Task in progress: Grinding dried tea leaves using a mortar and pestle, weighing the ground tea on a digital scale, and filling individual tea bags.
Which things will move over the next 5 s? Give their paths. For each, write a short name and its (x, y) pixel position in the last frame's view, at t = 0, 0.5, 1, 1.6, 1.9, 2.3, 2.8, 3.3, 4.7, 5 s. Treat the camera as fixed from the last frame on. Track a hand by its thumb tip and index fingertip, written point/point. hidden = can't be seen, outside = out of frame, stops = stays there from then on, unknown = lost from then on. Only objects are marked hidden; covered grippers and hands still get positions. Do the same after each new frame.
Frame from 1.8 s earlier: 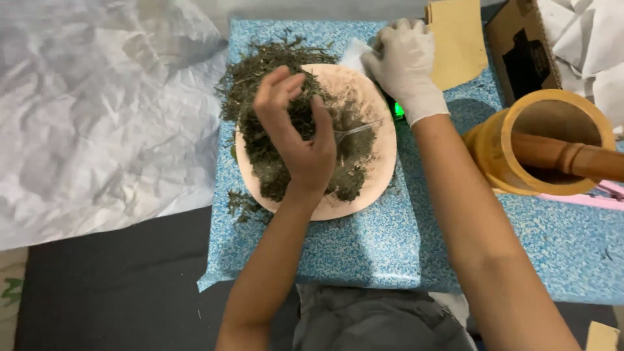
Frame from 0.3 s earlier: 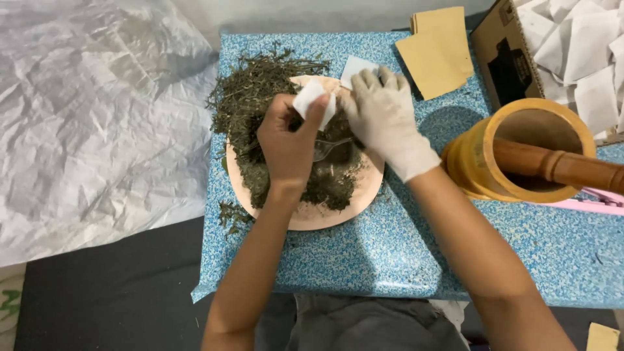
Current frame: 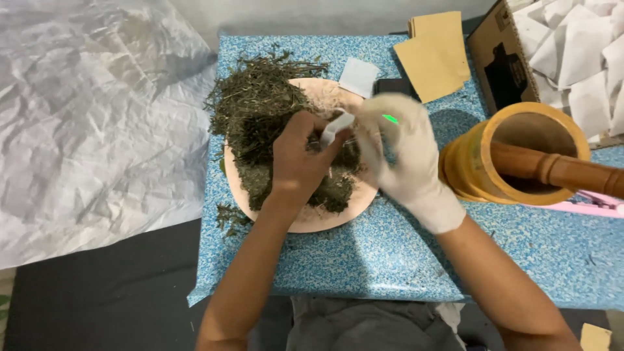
white tea bag: (336, 128) (338, 157) (330, 166) (328, 156) (297, 135) (300, 135) (327, 155) (332, 156) (331, 152) (346, 160)
clear plastic spoon: (338, 144) (338, 144) (338, 144) (329, 147) (326, 149) (341, 133) (368, 122) (357, 143) (353, 150) (362, 145)
left hand: (342, 128)/(327, 138) (348, 158)/(340, 161) (344, 179)/(343, 160) (335, 158)/(336, 139) (317, 130)/(304, 120) (317, 131)/(307, 121) (337, 159)/(330, 147) (332, 162)/(333, 148) (341, 157)/(339, 128) (368, 164)/(361, 132)
right hand: (350, 121)/(351, 104) (349, 167)/(347, 158) (346, 174)/(351, 181) (350, 170)/(345, 162) (356, 141)/(349, 135) (370, 137)/(360, 128) (397, 123)/(389, 122) (386, 146)/(378, 142) (377, 143)/(375, 135) (391, 133)/(379, 110)

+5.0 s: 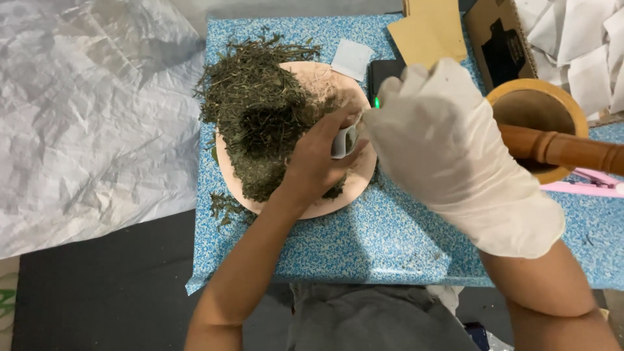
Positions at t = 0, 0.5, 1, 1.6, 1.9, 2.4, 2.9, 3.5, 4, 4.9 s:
white tea bag: (343, 142) (340, 140) (313, 137) (331, 146) (337, 144) (306, 126) (325, 138) (334, 147) (289, 120) (396, 51)
clear plastic spoon: (358, 125) (361, 122) (364, 119) (362, 141) (360, 144) (362, 141) (354, 138) (357, 111) (359, 86) (360, 140)
left hand: (365, 146)/(358, 113) (358, 146)/(350, 102) (323, 141)/(317, 124) (330, 160)/(334, 135) (337, 151)/(343, 132) (325, 119)/(322, 108) (331, 151)/(332, 119) (364, 148)/(355, 122) (302, 95)/(316, 99) (393, 36)/(373, 61)
right hand: (388, 111)/(375, 88) (395, 65)/(416, 75) (382, 107)/(408, 109) (385, 146)/(385, 149) (386, 152)/(379, 143) (394, 146)/(387, 138) (384, 139)/(383, 126) (413, 88)/(416, 118) (386, 80)/(397, 75) (370, 158)/(374, 139)

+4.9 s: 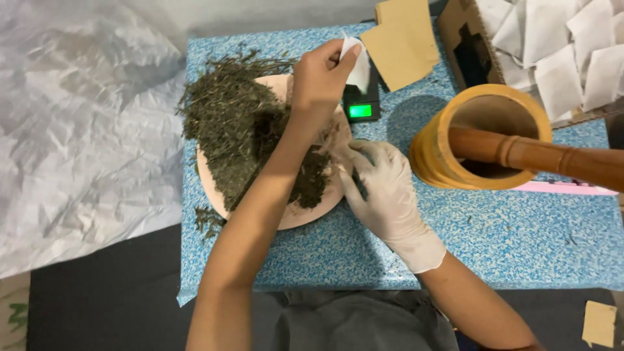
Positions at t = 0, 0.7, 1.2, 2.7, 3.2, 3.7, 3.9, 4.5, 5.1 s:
white tea bag: (356, 64) (343, 70) (343, 70) (352, 62) hidden hidden hidden hidden hidden
clear plastic spoon: (330, 151) (324, 147) (320, 152) (309, 139) stops
left hand: (354, 49)/(338, 74) (314, 100)/(312, 77) (298, 102)/(296, 79) (342, 57)/(335, 56) outside outside (327, 62)/(329, 46) (260, 90)/(260, 75) (259, 89)/(259, 73)
right hand: (340, 168)/(343, 150) (326, 162)/(328, 144) (329, 173)/(328, 159) (343, 164)/(349, 148) (351, 163)/(355, 139) (352, 157)/(357, 142) (356, 151)/(363, 128) (322, 82)/(331, 72) (321, 74)/(327, 69)

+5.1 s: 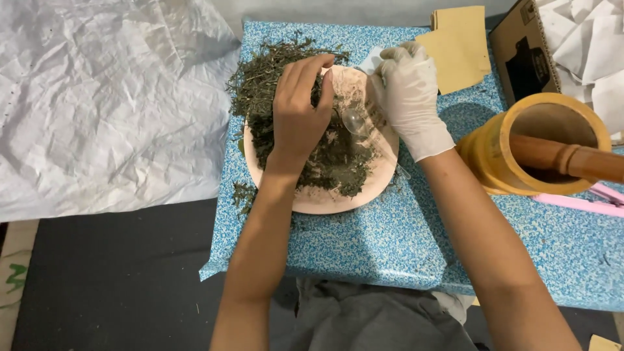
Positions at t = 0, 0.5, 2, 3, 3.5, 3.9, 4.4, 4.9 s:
white tea bag: (373, 60) (382, 132) (377, 137) (328, 122) (335, 124) (336, 120) (341, 136) (360, 145)
clear plastic spoon: (358, 124) hidden hidden (372, 113) (363, 130) (362, 135) (375, 124) (375, 147)
left hand: (326, 73)/(331, 57) (385, 135)/(390, 137) (401, 148)/(400, 128) (334, 132)/(326, 121) (335, 126)/(324, 147) (335, 123)/(327, 137) (341, 152)/(336, 137) (356, 158)/(344, 159)
right hand: (374, 71)/(381, 66) (402, 126)/(407, 122) (385, 145)/(394, 144) (389, 122)/(393, 118) (381, 143)/(387, 140) (380, 145)/(390, 140) (399, 136)/(397, 129) (394, 155)/(394, 150)

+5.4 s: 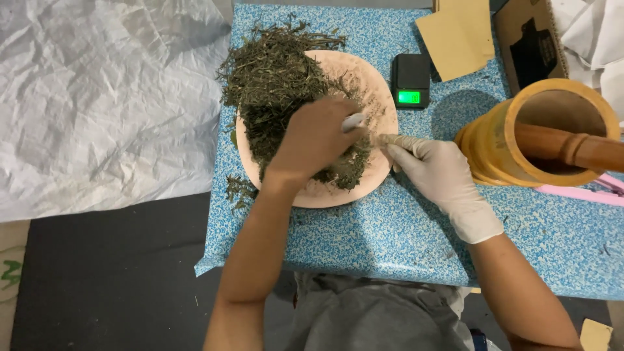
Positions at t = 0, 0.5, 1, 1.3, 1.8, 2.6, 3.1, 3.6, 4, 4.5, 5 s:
white tea bag: (353, 121) (352, 106) (363, 109) (361, 110) (356, 115) (363, 118) (370, 119) (377, 116) (377, 125) (380, 131) (374, 117)
clear plastic spoon: (369, 140) (406, 123) (419, 119) (415, 123) (400, 123) (387, 125) (384, 126) (398, 121) (401, 123) (400, 118) (399, 114)
left hand: (364, 135)/(357, 123) (366, 108)/(370, 100) (381, 118)/(379, 114) (380, 113)/(369, 116) (373, 116)/(368, 112) (361, 124)/(381, 97) (356, 130)/(390, 90) (347, 129)/(401, 85) (366, 136)/(394, 107) (397, 138)/(393, 113) (388, 127)/(383, 103)
right hand: (390, 148)/(386, 139) (434, 144)/(432, 126) (451, 141)/(447, 124) (448, 144)/(446, 129) (434, 137)/(431, 129) (409, 129)/(418, 153) (406, 125)/(416, 135) (420, 124)/(412, 123) (419, 124)/(441, 154) (444, 110)/(447, 129) (486, 90)/(485, 123)

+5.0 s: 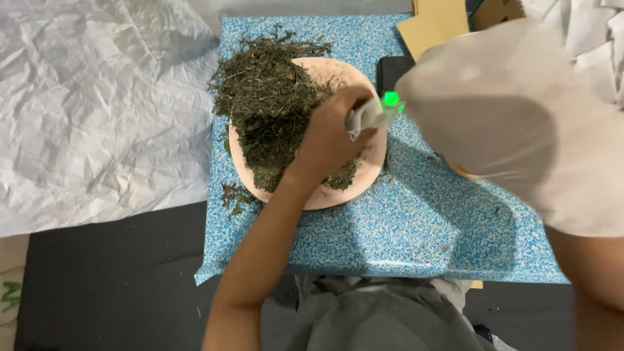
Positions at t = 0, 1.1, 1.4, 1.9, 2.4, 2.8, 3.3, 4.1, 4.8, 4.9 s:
white tea bag: (364, 117) (328, 157) (331, 148) (335, 122) (351, 128) (353, 126) (314, 94) (366, 123) (397, 67) (401, 61)
clear plastic spoon: (387, 113) (346, 149) (350, 154) (376, 125) (372, 129) (378, 112) (384, 95) (362, 130) (346, 156) (346, 156)
left hand: (378, 126)/(372, 103) (320, 170)/(309, 174) (334, 161)/(326, 159) (333, 130)/(343, 123) (325, 139)/(359, 125) (375, 137)/(373, 111) (344, 92)/(339, 84) (373, 124)/(375, 112) (389, 59)/(384, 70) (395, 52)/(394, 53)
right hand: (469, 85)/(470, 118) (373, 158)/(367, 153) (368, 165)/(363, 157) (414, 140)/(408, 122) (394, 131)/(390, 121) (394, 100)/(409, 98) (417, 71)/(450, 105) (365, 138)/(370, 142) (399, 132)/(405, 114) (397, 134)/(400, 119)

